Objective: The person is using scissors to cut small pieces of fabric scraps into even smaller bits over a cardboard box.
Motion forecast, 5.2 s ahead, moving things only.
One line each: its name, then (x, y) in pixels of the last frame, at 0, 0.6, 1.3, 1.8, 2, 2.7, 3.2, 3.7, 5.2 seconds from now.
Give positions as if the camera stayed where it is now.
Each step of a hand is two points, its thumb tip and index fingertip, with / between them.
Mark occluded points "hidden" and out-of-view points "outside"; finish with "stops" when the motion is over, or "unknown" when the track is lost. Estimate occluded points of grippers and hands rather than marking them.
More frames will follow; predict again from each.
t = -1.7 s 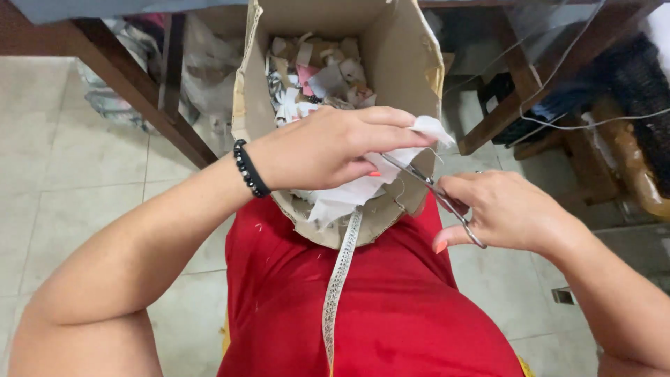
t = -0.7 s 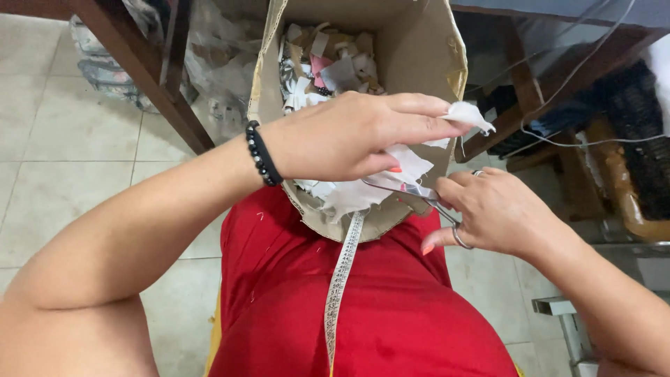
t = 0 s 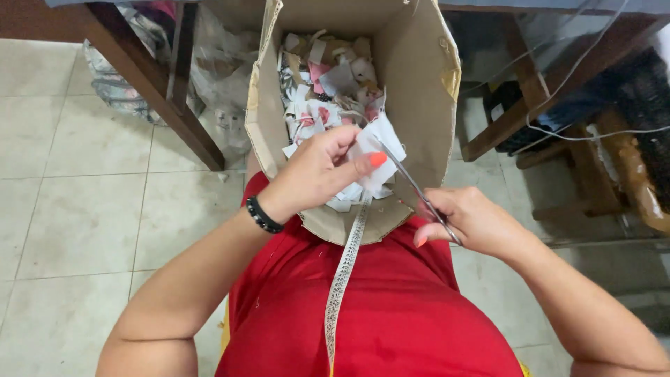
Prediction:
metal scissors: (415, 188) (416, 211) (423, 202) (402, 219) (403, 210) (395, 226) (439, 194) (432, 163) (395, 181)
frayed white fabric scrap: (375, 157) (371, 196) (363, 187) (391, 189) (360, 178) (351, 217) (350, 160) (379, 165) (400, 114)
left hand: (380, 155)/(378, 155) (385, 183)/(381, 190) (373, 178)/(367, 148) (390, 181)/(386, 154) (379, 144)/(375, 105) (388, 216)/(389, 201) (371, 161)/(363, 156) (372, 158)/(373, 160) (390, 143)/(392, 128)
right hand: (413, 240)/(437, 222) (428, 272)/(428, 240) (418, 251)/(433, 241) (396, 264)/(427, 228) (400, 258)/(435, 231) (417, 295)/(412, 267) (435, 266)/(405, 212) (377, 190)/(391, 174) (377, 245)/(370, 210)

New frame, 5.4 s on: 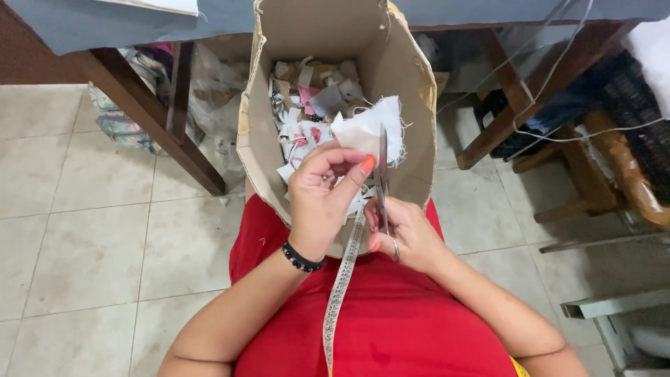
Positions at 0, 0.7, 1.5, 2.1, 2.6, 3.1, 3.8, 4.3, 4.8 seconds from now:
metal scissors: (382, 192) (381, 203) (411, 206) (497, 184) (489, 177) (476, 171) (472, 168) (485, 164) (485, 102)
frayed white fabric scrap: (370, 132) (355, 167) (374, 190) hidden hidden hidden hidden hidden hidden
handful of small fabric clippings: hidden hidden hidden (339, 211) (356, 99) (380, 76) hidden hidden hidden
left hand: (368, 162)/(362, 152) (363, 164)/(354, 153) (382, 189)/(383, 191) (334, 198)/(357, 189) (347, 110)/(345, 100) (366, 64)/(349, 85) (368, 153)/(362, 141) (373, 107)/(357, 109) unknown
right hand: (363, 251)/(369, 226) (372, 268)/(381, 240) (424, 280)/(416, 259) (515, 232)/(459, 207) (496, 211)/(456, 204) (483, 198)/(448, 205) (473, 190)/(446, 199) (475, 194)/(449, 191) (420, 152)/(431, 95)

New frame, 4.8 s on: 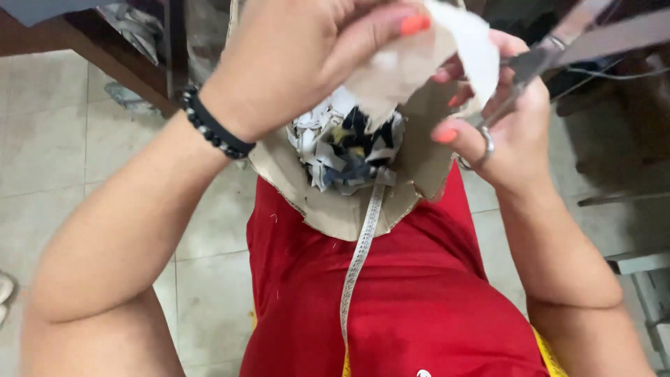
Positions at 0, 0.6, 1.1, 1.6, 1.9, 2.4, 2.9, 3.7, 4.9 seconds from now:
metal scissors: (534, 63) (568, 47) (394, 194) (404, 153) (402, 143) (392, 187) (394, 188) (404, 190) (417, 183)
triangular white fabric scrap: (382, 77) (370, 72) (374, 75) (361, 89) (364, 112) (341, 138) (330, 180) (352, 124) (332, 159)
right hand: (439, 136)/(456, 54) (500, 68)/(489, 77) (396, 255)/(375, 216) (381, 209)/(397, 203) (383, 201)/(393, 195) (390, 248)/(394, 207) (395, 246)/(415, 224) (404, 253)/(396, 208) (415, 251)/(421, 212)

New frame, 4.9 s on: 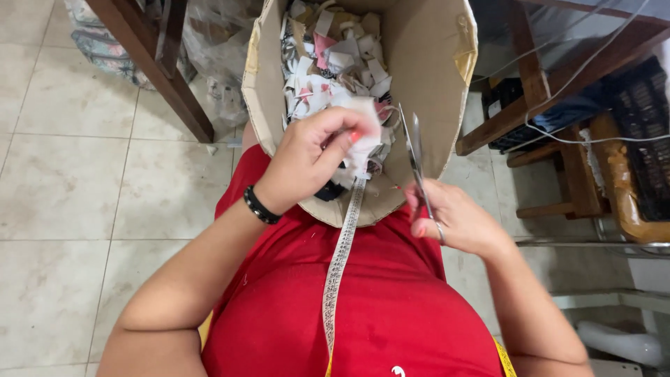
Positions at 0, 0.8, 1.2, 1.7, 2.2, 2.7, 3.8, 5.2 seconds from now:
metal scissors: (418, 178) (432, 192) (459, 115) (455, 140) (403, 196) (435, 181) (429, 204) (404, 206)
triangular white fabric scrap: (358, 134) (368, 179) (390, 154) (360, 143) (366, 178) (365, 151) (379, 148) (359, 197)
left hand: (358, 138)/(370, 128) (364, 178)/(407, 121) (401, 136)/(390, 50) (367, 153)/(386, 117) (379, 194)/(402, 142) (374, 152)/(390, 114) (377, 153)/(409, 114) (378, 183)/(383, 158)
right hand: (410, 237)/(413, 208) (424, 244)/(440, 220) (413, 155)/(412, 146) (421, 189)/(428, 174) (406, 265)/(420, 235) (422, 245)/(402, 206) (418, 263)/(418, 224) (422, 269)/(418, 243)

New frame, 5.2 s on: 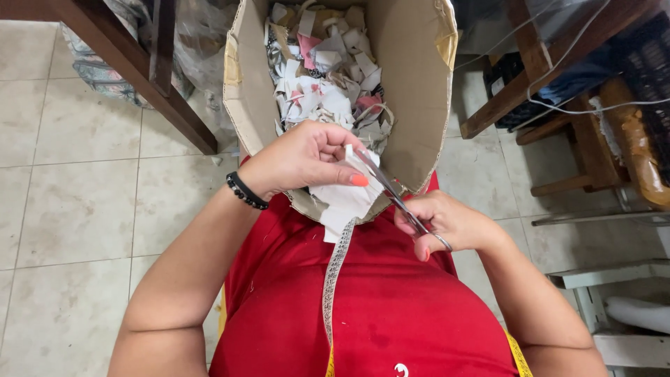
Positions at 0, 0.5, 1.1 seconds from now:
metal scissors: (398, 201) (405, 210) (453, 152)
triangular white fabric scrap: (349, 197) (343, 216) (373, 163)
left hand: (366, 181)/(370, 155) (372, 198)/(373, 187) (366, 150)/(370, 106)
right hand: (420, 263)/(417, 236) (456, 270)/(437, 247) (427, 211)/(409, 163)

